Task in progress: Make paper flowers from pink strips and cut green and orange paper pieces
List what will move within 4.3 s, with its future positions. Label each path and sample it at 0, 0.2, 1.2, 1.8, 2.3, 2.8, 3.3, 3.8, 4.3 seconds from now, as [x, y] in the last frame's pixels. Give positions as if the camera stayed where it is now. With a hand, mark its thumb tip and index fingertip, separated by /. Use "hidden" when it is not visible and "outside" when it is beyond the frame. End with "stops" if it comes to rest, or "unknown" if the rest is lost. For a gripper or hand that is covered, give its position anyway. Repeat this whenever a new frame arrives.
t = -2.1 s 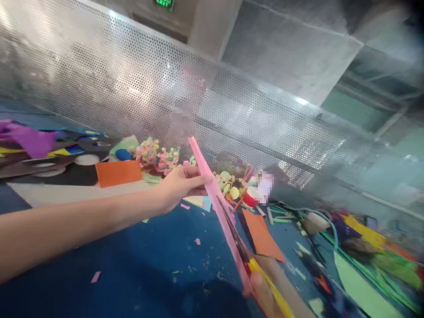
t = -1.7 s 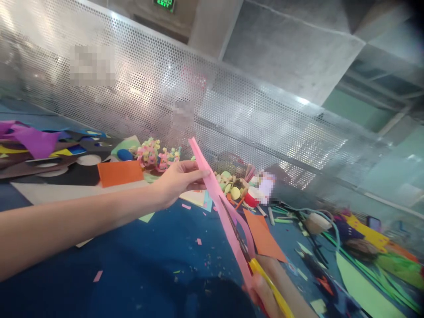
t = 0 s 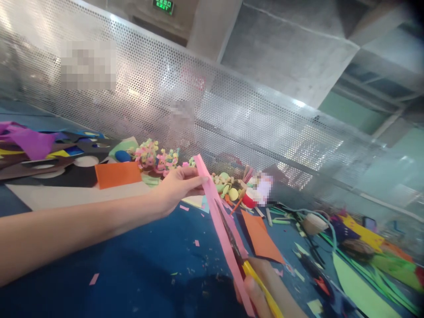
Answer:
wide pink paper strip: [224, 237] [225, 240] [222, 239] [222, 242] [222, 241] [227, 242] [228, 243] [226, 244] [228, 247]
right hand: [244, 273]/[243, 298] [244, 272]/[240, 296] [241, 273]/[238, 295] [227, 276]/[234, 286] [232, 269]/[229, 255] [240, 279]/[237, 280] [240, 274]/[242, 292] [244, 277]/[239, 292] [242, 274]/[242, 290]

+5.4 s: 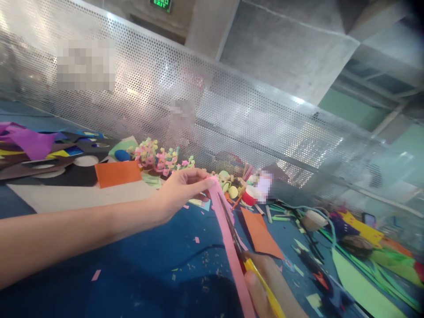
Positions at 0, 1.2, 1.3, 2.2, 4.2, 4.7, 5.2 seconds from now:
scissors with yellow and red handles: [246, 261] [247, 259] [247, 258] [247, 259] [249, 249] [297, 235] [282, 240]
wide pink paper strip: [229, 247] [231, 248] [231, 248] [233, 249] [194, 248] [165, 236] [139, 224]
left hand: [216, 180]/[213, 186] [218, 189]/[220, 177] [218, 189]/[219, 177] [218, 191]/[214, 181] [197, 177]/[199, 171] unknown

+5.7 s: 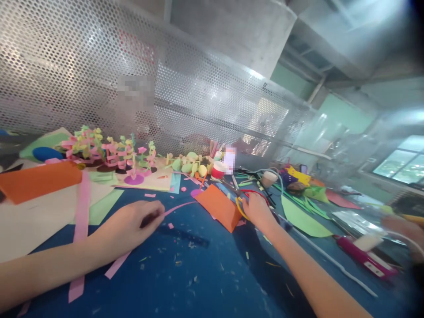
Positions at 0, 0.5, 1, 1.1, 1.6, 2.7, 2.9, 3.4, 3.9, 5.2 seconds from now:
scissors with yellow and red handles: [242, 200] [241, 209] stops
narrow pink paper strip: [168, 212] [176, 222] [174, 230] [174, 231] [183, 224] [188, 248] [199, 246] [182, 218] [185, 229] [166, 237]
small orange paper sheet: [219, 207] [211, 205] [203, 201] stops
left hand: [162, 217]/[161, 222] [162, 222]/[164, 227] [162, 226]/[165, 229] [163, 229]/[166, 231] [160, 231]/[164, 232] [169, 213]/[171, 201] [165, 213]/[169, 200] [164, 224]/[175, 213] [160, 198]/[165, 201] [172, 195]/[169, 187]
right hand: [244, 199]/[247, 197] [223, 200]/[223, 202] [200, 232]/[199, 221] [194, 235]/[194, 220] [205, 220]/[203, 221] [186, 232]/[191, 236] [193, 232]/[200, 237] [177, 226]/[179, 216] [181, 199]/[178, 203] [173, 194]/[177, 199]

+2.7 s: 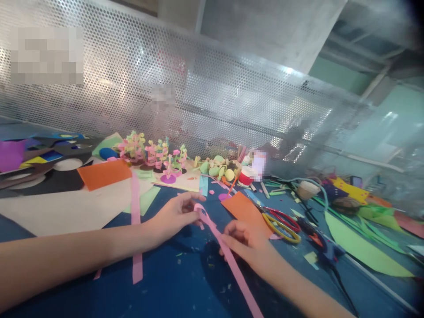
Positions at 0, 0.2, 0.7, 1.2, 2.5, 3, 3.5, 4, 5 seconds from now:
narrow pink paper strip: [227, 254] [238, 254] [221, 221] [221, 233] [206, 238] [203, 238] [203, 238] [195, 232] [196, 231]
left hand: [204, 214]/[205, 203] [199, 214]/[202, 202] [200, 225]/[209, 215] [194, 198]/[199, 203] [206, 197]/[203, 189] [205, 193]/[202, 186] [206, 193]/[204, 185] [206, 192]/[205, 184] [212, 201]/[211, 195]
right hand: [221, 236]/[226, 242] [227, 238]/[234, 244] [213, 229]/[214, 220] [214, 203]/[211, 206] [208, 196]/[211, 202] [210, 201]/[205, 202] [212, 200]/[207, 199] [214, 196]/[211, 197] [211, 195]/[213, 192]

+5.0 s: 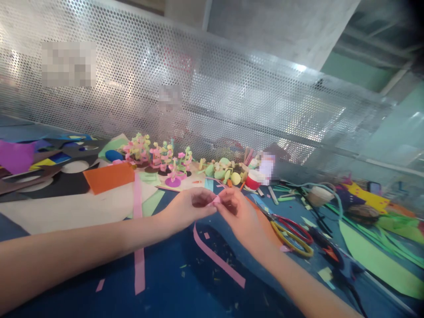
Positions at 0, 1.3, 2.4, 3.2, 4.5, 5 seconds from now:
narrow pink paper strip: [201, 245] [207, 235] [206, 239] [207, 246] [202, 253] [201, 253]
left hand: [218, 209]/[217, 202] [212, 207]/[211, 208] [215, 212]/[215, 214] [218, 216]/[214, 218] [213, 215]/[217, 213] [216, 207]/[214, 207]
right hand: [217, 202]/[219, 199] [216, 206]/[214, 209] [218, 213]/[217, 216] [218, 218]/[217, 220] [216, 217]/[215, 221] [216, 208]/[213, 210]

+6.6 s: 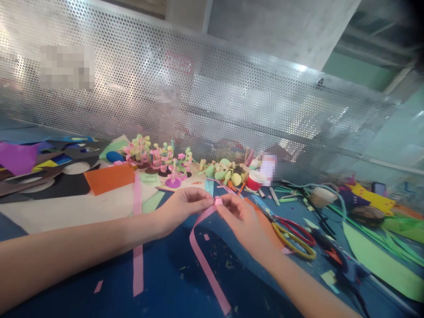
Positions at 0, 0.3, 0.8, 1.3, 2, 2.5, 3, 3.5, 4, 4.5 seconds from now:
left hand: [214, 202]/[214, 204] [215, 204]/[215, 202] [215, 204]/[216, 202] [215, 209]/[215, 205] [213, 204]/[215, 201] [214, 205]/[212, 205] [211, 209]/[213, 211] [209, 205]/[212, 209] [208, 210]/[211, 210] [207, 204]/[214, 206]
right hand: [217, 203]/[216, 208] [216, 204]/[216, 209] [216, 202]/[216, 206] [216, 203]/[215, 209] [212, 208]/[210, 208] [216, 203]/[213, 202] [221, 212]/[221, 213] [219, 217]/[216, 208] [218, 209]/[214, 212] [220, 211]/[217, 212]

